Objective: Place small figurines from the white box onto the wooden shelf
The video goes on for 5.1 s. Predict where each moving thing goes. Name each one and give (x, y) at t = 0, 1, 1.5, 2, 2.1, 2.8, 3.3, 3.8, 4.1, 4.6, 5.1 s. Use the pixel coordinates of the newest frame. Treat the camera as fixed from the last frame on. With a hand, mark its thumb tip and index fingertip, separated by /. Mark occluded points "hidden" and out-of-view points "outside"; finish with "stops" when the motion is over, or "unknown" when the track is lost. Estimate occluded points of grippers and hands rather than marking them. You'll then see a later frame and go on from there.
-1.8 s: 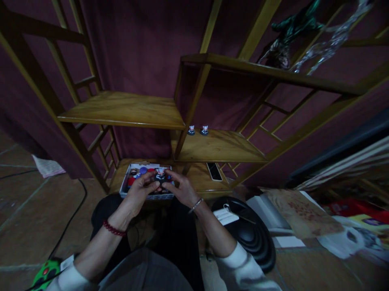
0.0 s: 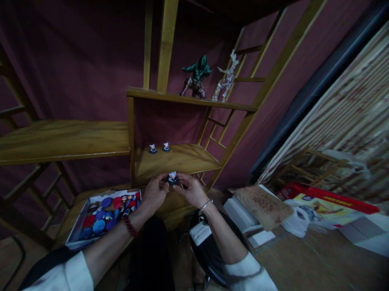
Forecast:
small white figurine on dark round base: (173, 179) (184, 154) (182, 148) stops
left hand: (167, 184)/(170, 176) (184, 162)/(185, 157) (186, 158)/(184, 153) (186, 157)/(181, 151) (186, 158)/(181, 151) (186, 158)/(182, 152) (187, 158)/(182, 152) (188, 158)/(182, 151) (187, 158)/(182, 151) (186, 158)/(182, 152) (178, 158)/(177, 156)
right hand: (173, 187)/(172, 176) (183, 160)/(182, 154) (182, 153)/(181, 148) stops

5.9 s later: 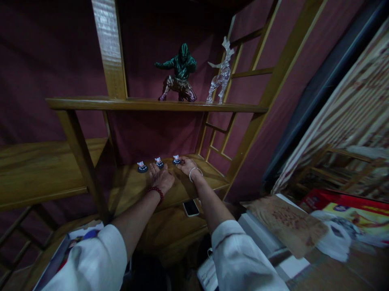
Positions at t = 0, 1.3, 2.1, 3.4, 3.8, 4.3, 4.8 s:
left hand: (170, 173)/(165, 165) (170, 173)/(167, 165) (170, 174)/(168, 165) (145, 178)/(141, 169) stops
right hand: (177, 165)/(178, 160) (177, 165)/(178, 160) (176, 164)/(177, 159) (153, 174)/(148, 166) stops

